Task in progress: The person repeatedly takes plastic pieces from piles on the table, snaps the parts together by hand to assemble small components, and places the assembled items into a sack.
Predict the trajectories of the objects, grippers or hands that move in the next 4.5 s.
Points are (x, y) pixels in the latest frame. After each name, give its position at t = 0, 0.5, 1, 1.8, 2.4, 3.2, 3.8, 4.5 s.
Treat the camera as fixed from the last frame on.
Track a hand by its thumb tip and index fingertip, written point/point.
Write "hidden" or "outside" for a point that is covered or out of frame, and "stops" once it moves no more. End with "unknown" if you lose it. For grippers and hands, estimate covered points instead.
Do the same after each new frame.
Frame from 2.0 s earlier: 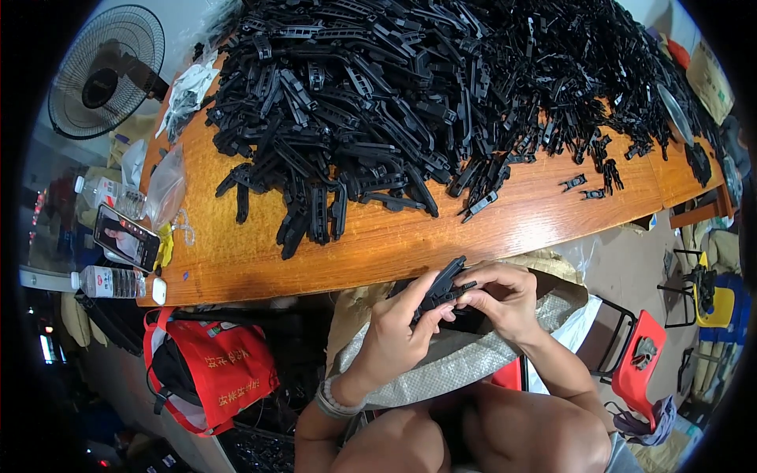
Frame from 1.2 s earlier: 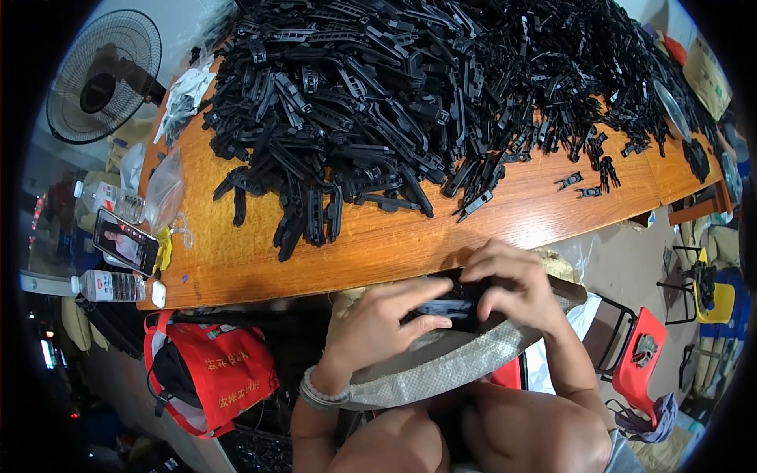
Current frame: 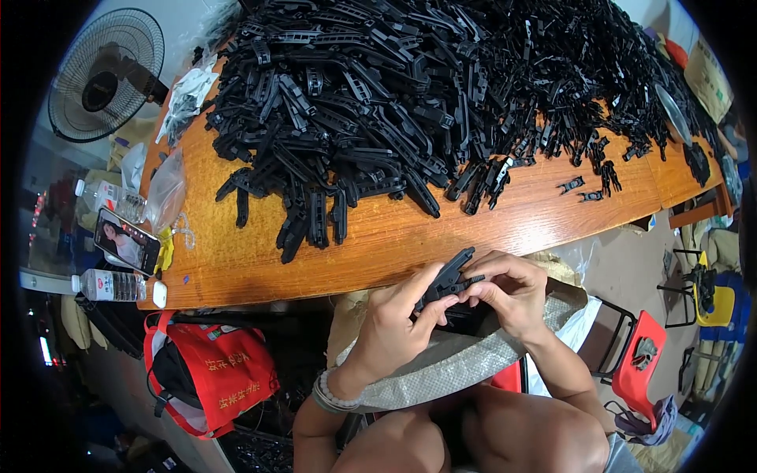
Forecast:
long black plastic lever: (445, 278) (448, 294) hidden hidden hidden hidden hidden hidden
long black plastic lever: (422, 195) (422, 195) (422, 197) (433, 252) (445, 284) (444, 298) hidden hidden
long black plastic lever: hidden hidden hidden (371, 220) (371, 220) (371, 220) (373, 221) (412, 260)
small black plastic clip: hidden hidden hidden (487, 214) (487, 214) (487, 214) (487, 216) (480, 233)
left hand: (452, 304)/(445, 265) (449, 306)/(449, 277) (402, 218)/(411, 192) (425, 261)/(426, 259) (445, 301)/(446, 275) (450, 310)/(447, 279) (369, 219)/(360, 224) (400, 264)/(401, 268)
right hand: (467, 293)/(466, 274) (461, 297)/(463, 272) (499, 218)/(489, 202) (500, 254)/(486, 237) (472, 297)/(467, 284) (461, 303)/(463, 275) (484, 235)/(487, 220) (488, 247)/(477, 236)

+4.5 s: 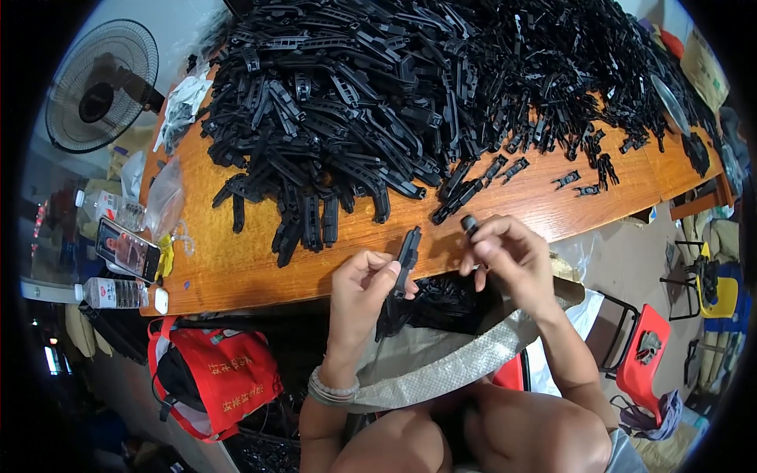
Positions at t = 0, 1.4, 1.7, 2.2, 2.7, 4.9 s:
long black plastic lever: (406, 260) (435, 293) hidden hidden hidden hidden
small black plastic clip: (472, 231) (456, 292) hidden hidden hidden hidden
long black plastic lever: (376, 192) (376, 192) (376, 192) (390, 228) (403, 254) hidden
small black plastic clip: (467, 194) (467, 194) (467, 194) (474, 208) (502, 224) hidden
left hand: (394, 264)/(396, 268) (442, 306)/(436, 277) (389, 235)/(387, 218) (398, 252)/(383, 246) (398, 263)/(387, 252) (366, 208)/(370, 187)
right hand: (481, 245)/(471, 234) (455, 297)/(454, 272) (462, 279)/(456, 268) (477, 221)/(470, 200) (493, 228)/(503, 211) (481, 246)/(473, 226)

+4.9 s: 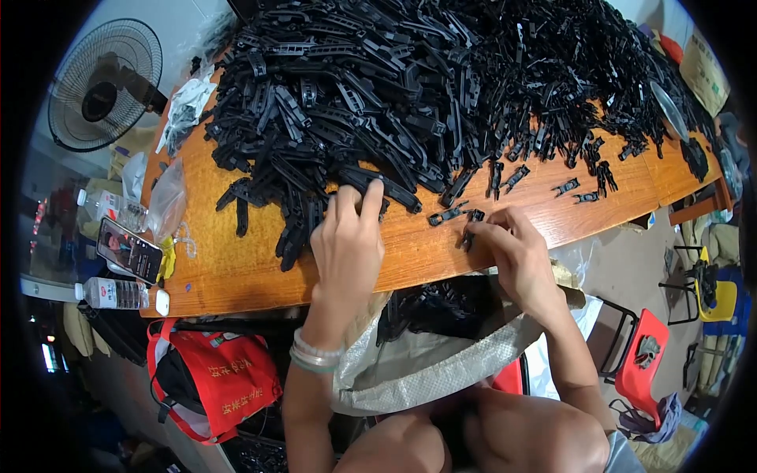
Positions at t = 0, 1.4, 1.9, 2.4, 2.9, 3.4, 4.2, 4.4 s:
long black plastic lever: (361, 182) (442, 277) (441, 297) (441, 306) hidden hidden hidden hidden
small black plastic clip: (471, 229) (460, 288) (460, 302) (461, 306) hidden hidden hidden hidden
long black plastic lever: (399, 193) (399, 193) (399, 193) (399, 193) (404, 197) (439, 269) (447, 299) (454, 303)
small black plastic clip: (448, 214) (448, 214) (448, 214) (448, 214) (451, 221) (462, 288) (461, 306) (468, 305)
left hand: (369, 214)/(374, 193) (430, 282)/(441, 259) (445, 314)/(441, 279) (441, 315)/(437, 290) (388, 210)/(394, 195) (432, 272)/(431, 264) (443, 314)/(442, 276) (448, 318)/(446, 284)
right hand: (483, 252)/(475, 233) (464, 293)/(464, 282) (458, 308)/(463, 271) (462, 308)/(462, 277) (467, 230)/(467, 217) (460, 294)/(460, 282) (455, 307)/(466, 269) (457, 316)/(464, 283)

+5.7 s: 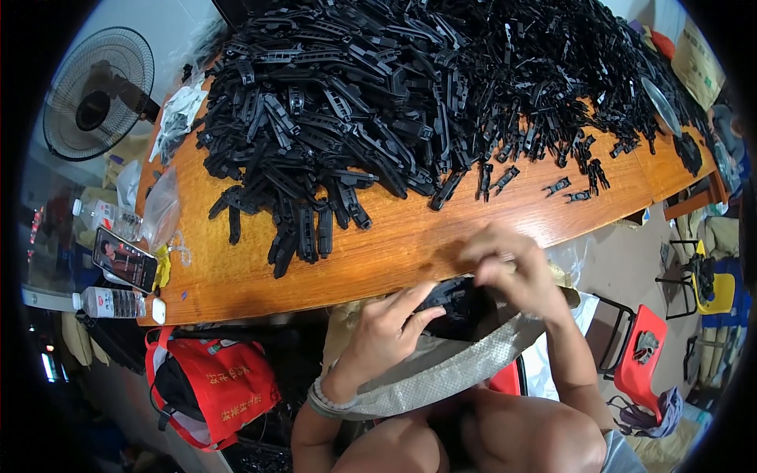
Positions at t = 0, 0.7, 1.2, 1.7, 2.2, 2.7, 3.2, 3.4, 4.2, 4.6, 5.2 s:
long black plastic lever: (435, 299) (451, 293) (449, 307) (447, 305) (438, 328) hidden hidden hidden hidden hidden hidden
small black plastic clip: (450, 300) (464, 290) (461, 306) (459, 304) hidden hidden hidden hidden hidden hidden hidden
heap of long black plastic levers: (329, 125) (329, 125) (329, 125) (329, 125) (329, 125) (333, 123) (333, 127) (332, 136) (335, 148) stops
long black plastic lever: hidden hidden hidden hidden hidden hidden hidden hidden (376, 241) (421, 283) (433, 303)
small black plastic clip: (446, 190) (446, 190) (446, 190) (446, 190) (446, 190) (444, 196) (417, 260) (425, 250) (465, 248) (452, 299) (450, 312)
small black plastic clip: hidden hidden hidden hidden hidden hidden hidden hidden (461, 227) (445, 236) (445, 236)
left hand: (441, 316)/(435, 284) (440, 316)/(435, 281) (456, 321)/(449, 294) (452, 320)/(446, 291) (421, 280)/(412, 251) (355, 120)/(342, 94) (379, 133)/(368, 99) (388, 155)/(376, 122) (370, 256)/(370, 246) (411, 295)/(415, 280) (440, 326)/(431, 293)
right hand: (471, 274)/(467, 254) (441, 306)/(437, 273) (464, 297)/(449, 291) (463, 301)/(451, 290) (460, 302)/(455, 295) (453, 212)/(444, 196) (425, 272)/(412, 257) (433, 274)/(420, 259) (473, 260)/(477, 246) (461, 306)/(449, 278) (453, 321)/(452, 302)

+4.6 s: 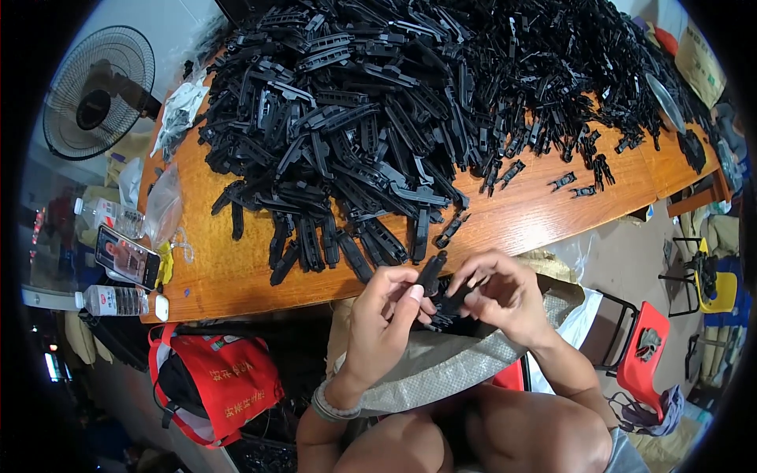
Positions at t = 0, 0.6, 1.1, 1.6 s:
long black plastic lever: (427, 278) (439, 298) (449, 312) hidden
small black plastic clip: (459, 294) (457, 307) (469, 310) hidden
left hand: (417, 289)/(421, 275) (446, 321)/(437, 288) (447, 324)/(444, 294) (425, 270)/(414, 255)
right hand: (467, 302)/(456, 273) (460, 316)/(458, 297) (459, 315)/(464, 293) (463, 276)/(461, 260)

